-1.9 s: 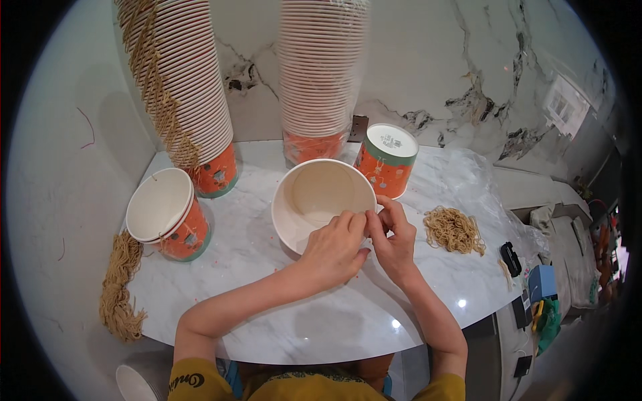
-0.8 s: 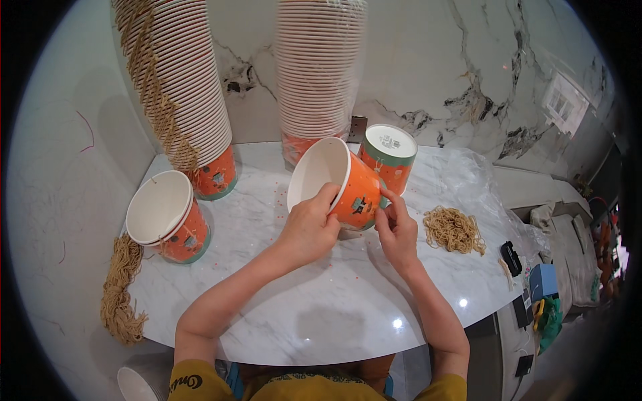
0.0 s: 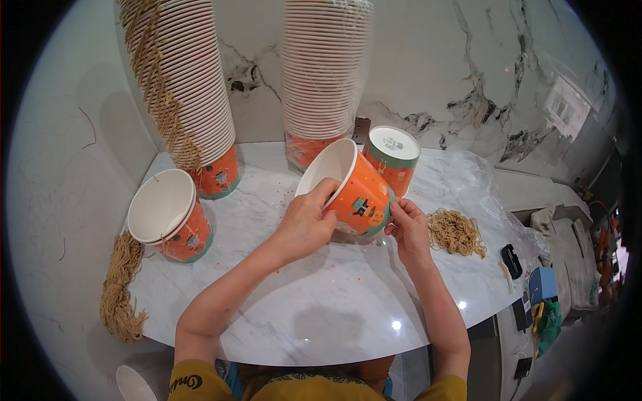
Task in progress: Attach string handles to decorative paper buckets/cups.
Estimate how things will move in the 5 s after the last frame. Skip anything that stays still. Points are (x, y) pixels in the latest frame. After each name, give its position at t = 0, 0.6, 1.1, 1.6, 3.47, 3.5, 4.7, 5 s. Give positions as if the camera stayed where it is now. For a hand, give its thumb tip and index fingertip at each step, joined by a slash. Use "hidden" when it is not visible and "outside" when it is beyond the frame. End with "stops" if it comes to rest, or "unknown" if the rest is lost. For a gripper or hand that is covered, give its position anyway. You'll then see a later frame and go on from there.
orange paper bucket with green base: (348, 190) (352, 182) (353, 177) (353, 185) stops
left hand: (330, 213)/(340, 194) (326, 207)/(335, 187) (328, 202)/(334, 182) (329, 199)/(334, 190) (329, 211)/(336, 200) (329, 210)/(336, 199) (333, 208)/(339, 200) (333, 212)/(338, 207)
right hand: (392, 203)/(389, 202) (387, 207)/(389, 205) (376, 218)/(380, 211) (391, 214)/(384, 202) (388, 210)/(392, 205) (387, 210)/(391, 206) (397, 208)/(392, 200) (396, 205)/(394, 200)

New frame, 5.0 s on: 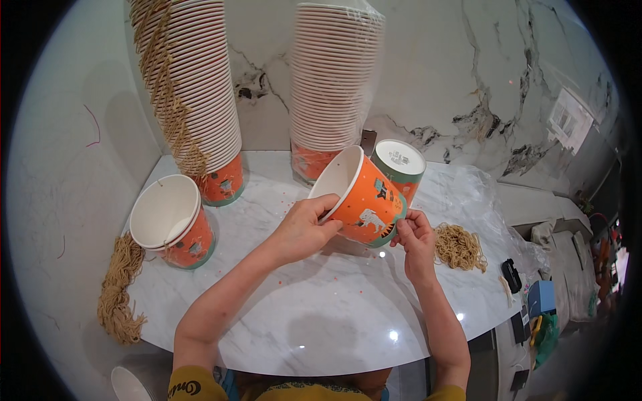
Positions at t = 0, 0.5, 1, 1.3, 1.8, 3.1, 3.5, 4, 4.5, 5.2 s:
orange paper bucket with green base: (360, 198) (360, 199) (357, 197) (357, 197) (361, 202) (357, 197) (356, 194) (350, 195) (344, 196) (355, 200)
left hand: (338, 225)/(343, 220) (340, 215)/(342, 202) (338, 204)/(340, 194) (336, 198)/(337, 186) (337, 209)/(344, 199) (338, 215)/(343, 202) (337, 214)/(343, 200) (336, 215)/(345, 198) (334, 215)/(347, 201) (338, 236)/(356, 229)
right hand: (400, 219)/(398, 214) (391, 226)/(395, 220) (384, 233)/(390, 225) (380, 237)/(383, 227) (400, 220)/(393, 215) (388, 227)/(391, 223) (385, 229)/(390, 225) (374, 238)/(380, 234) (367, 241)/(366, 234) (394, 221)/(386, 213)

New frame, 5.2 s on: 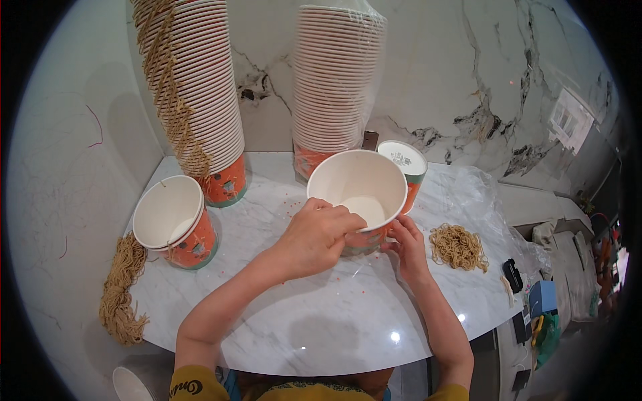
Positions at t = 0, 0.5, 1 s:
orange paper bucket with green base: (357, 200) (362, 218) (362, 219)
left hand: (341, 236)/(358, 229) (352, 254)/(361, 250) (357, 261)/(364, 254)

